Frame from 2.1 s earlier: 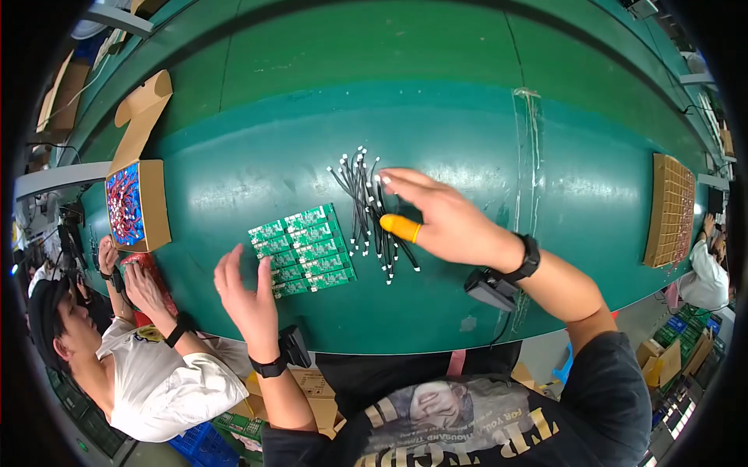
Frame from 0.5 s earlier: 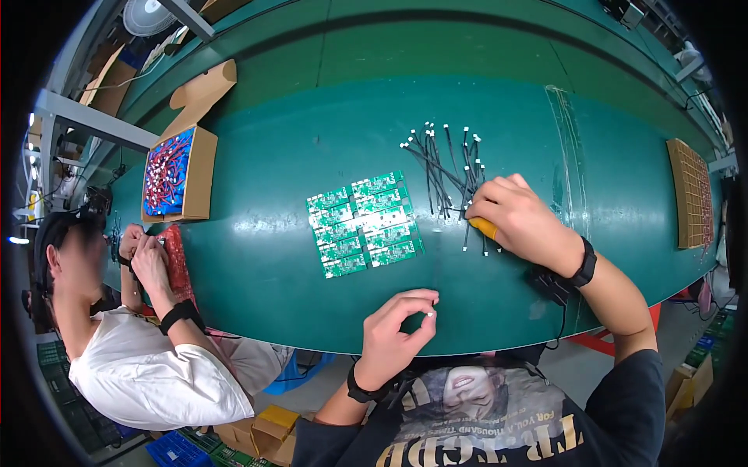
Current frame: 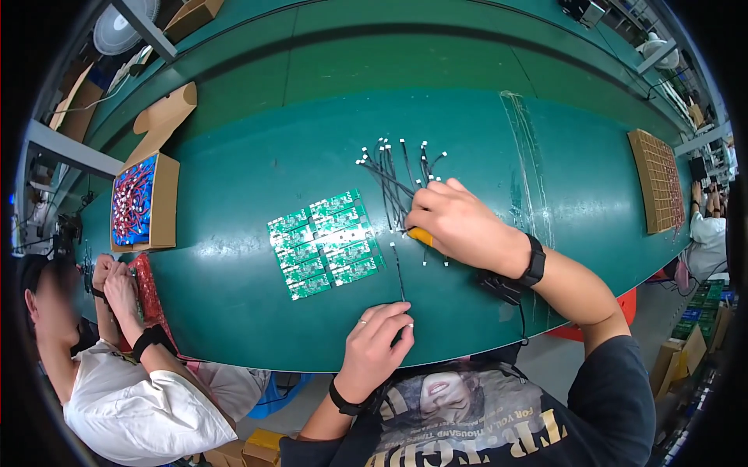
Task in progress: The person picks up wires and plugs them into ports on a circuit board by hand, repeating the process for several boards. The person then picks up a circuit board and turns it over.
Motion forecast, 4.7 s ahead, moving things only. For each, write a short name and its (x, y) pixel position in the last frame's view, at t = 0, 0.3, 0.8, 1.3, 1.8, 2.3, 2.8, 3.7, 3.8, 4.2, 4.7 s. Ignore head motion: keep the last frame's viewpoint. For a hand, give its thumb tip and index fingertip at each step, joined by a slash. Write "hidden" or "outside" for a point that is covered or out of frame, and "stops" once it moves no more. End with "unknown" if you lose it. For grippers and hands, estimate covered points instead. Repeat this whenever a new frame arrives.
black wire with white connectors: hidden hidden hidden hidden (413, 307) (424, 309) (423, 312) (378, 364) (403, 351) (419, 322) (427, 214)
left hand: (406, 325)/(405, 320) (403, 325)/(404, 307) (402, 287)/(399, 270) (398, 329)/(395, 327) (383, 326)/(380, 326) (398, 329)/(393, 325) (418, 327)/(413, 316) (368, 384)/(358, 375) (376, 371)/(369, 364) (392, 345)/(385, 337) (352, 336)/(329, 301)
right hand: (422, 232)/(414, 226) (435, 243)/(428, 241) (424, 271)/(413, 272) (440, 326)/(434, 320) (436, 307)/(430, 296) (461, 284)/(454, 270) (446, 315)/(430, 313) (374, 381)/(363, 373) (389, 375)/(380, 367) (401, 341)/(394, 337) (414, 235)/(402, 224)

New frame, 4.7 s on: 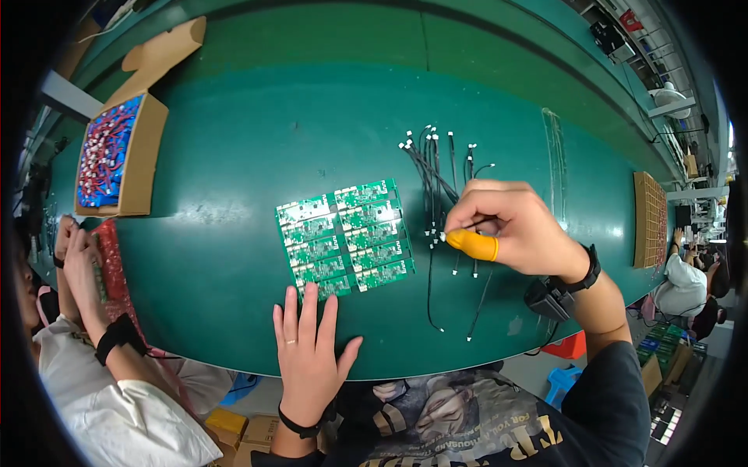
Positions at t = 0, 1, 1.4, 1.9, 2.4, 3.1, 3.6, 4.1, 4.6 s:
black wire with white connectors: (477, 223) (365, 169) hidden hidden hidden hidden hidden hidden hidden
left hand: (351, 339)/(333, 300) (356, 352)/(341, 318) (359, 347)/(344, 313) (359, 343)/(349, 311) (363, 339)/(352, 303) stops
right hand: (457, 243)/(448, 230) (381, 193)/(370, 182) (406, 188)/(386, 178) (347, 200)/(333, 194) (318, 185)/(312, 180) (311, 196)/(304, 189) (316, 202)/(310, 193) (332, 214)/(330, 204) (320, 196)/(311, 192)

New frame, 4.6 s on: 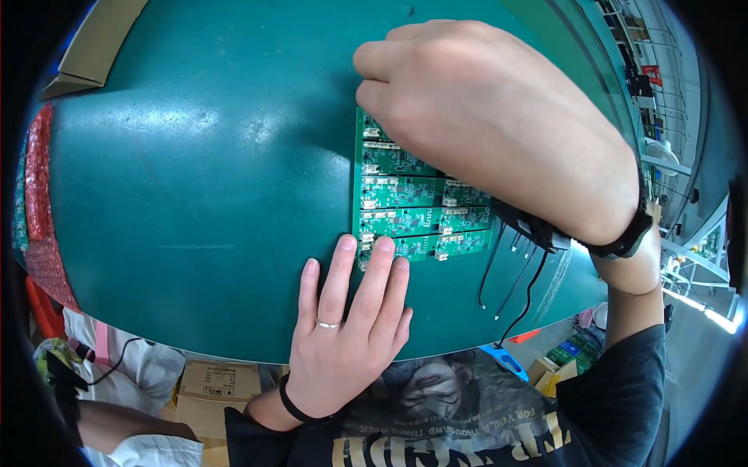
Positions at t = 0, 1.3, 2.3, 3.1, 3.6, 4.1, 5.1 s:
black wire with white connectors: hidden hidden (504, 135) (554, 169) (625, 185) (508, 235) hidden
left hand: (393, 311)/(394, 266) (363, 282)/(365, 228) (348, 273)/(356, 226) (358, 275)/(366, 229) unknown
right hand: (423, 111)/(419, 101) (501, 225)/(488, 211) (514, 119)/(512, 106) (550, 141)/(544, 133) (639, 179)/(641, 164) (474, 263)/(479, 261) (434, 158)/(411, 143)

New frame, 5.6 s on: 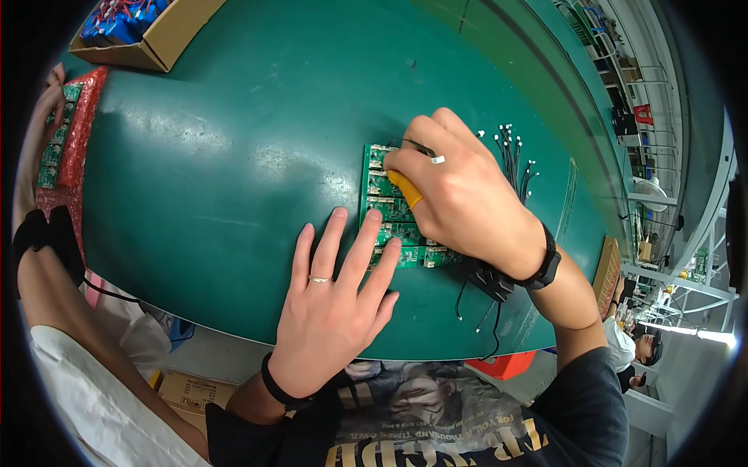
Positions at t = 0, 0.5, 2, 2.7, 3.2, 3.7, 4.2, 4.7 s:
black wire with white connectors: hidden hidden hidden hidden (475, 210) (545, 283) hidden hidden
left hand: (381, 297)/(390, 246) (389, 296)/(392, 249) (392, 299)/(394, 251) (389, 295)/(397, 252) (380, 297)/(391, 254) (370, 288)/(379, 248) (360, 286)/(378, 244) (359, 297)/(373, 256)
right hand: (417, 185)/(393, 164) (419, 192)/(401, 172) (424, 181)/(412, 174) (434, 198)/(417, 176) (447, 220)/(442, 200) (496, 240)/(474, 241) (456, 198)/(458, 194) (438, 179)/(436, 169)

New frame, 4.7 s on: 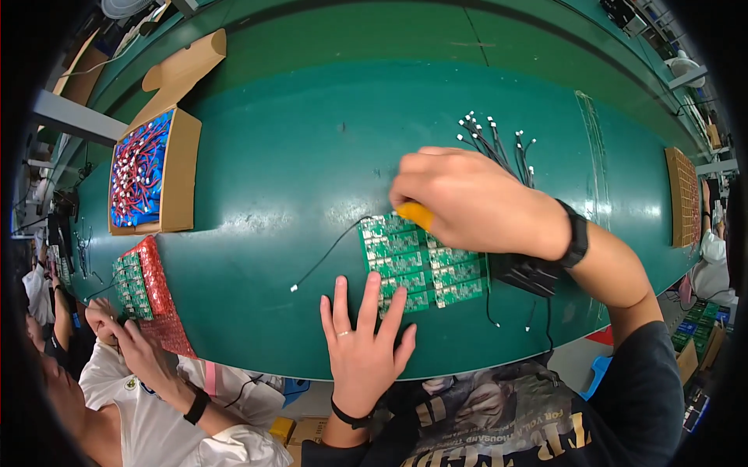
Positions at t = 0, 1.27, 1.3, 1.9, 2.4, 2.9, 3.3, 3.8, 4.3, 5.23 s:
black wire with white connectors: hidden hidden hidden hidden hidden (386, 226) (402, 253) stops
black wire with white connectors: (487, 292) (487, 292) (487, 292) (487, 292) (487, 292) (487, 292) (487, 292) (487, 292) (487, 292) (538, 232)
left hand: (404, 328)/(399, 293) (418, 328)/(416, 297) (418, 328)/(416, 297) (415, 325)/(415, 297) (415, 326)/(416, 298) (417, 326)/(411, 293) (405, 328)/(400, 294) (396, 323)/(389, 291) (392, 326)/(387, 292) (426, 305)/(415, 269)
right hand: (417, 212)/(410, 205) (437, 247)/(406, 231) (438, 247)/(407, 230) (437, 243)/(408, 230) (425, 256)/(405, 244) (429, 250)/(408, 227) (542, 213)/(525, 200) (522, 226)/(511, 213) (509, 240)/(504, 227) (527, 231)/(528, 223)

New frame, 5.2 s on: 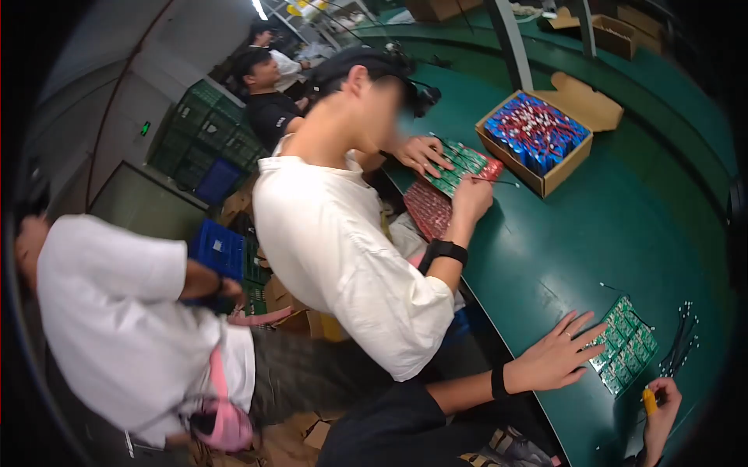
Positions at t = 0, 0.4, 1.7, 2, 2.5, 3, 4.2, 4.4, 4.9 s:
black wire with white connectors: (654, 393) (632, 398) (606, 405) (603, 407) (599, 381) (634, 317) (614, 334) (620, 324) (619, 331)
left hand: (579, 372)/(601, 345) (583, 379)/(601, 358) (584, 391)/(586, 390) (582, 393)/(589, 392) (577, 374)/(585, 363) (568, 378)/(589, 354) (570, 385)/(589, 358) (572, 380)/(591, 354) (579, 370)/(596, 335)
right hand: (647, 393)/(652, 389) (622, 402)/(627, 395) (593, 406)/(597, 396) (586, 409)/(590, 398) (594, 383)/(598, 368) (613, 331)/(615, 320) (610, 338)/(611, 323) (611, 335)/(613, 319) (643, 378)/(650, 360)

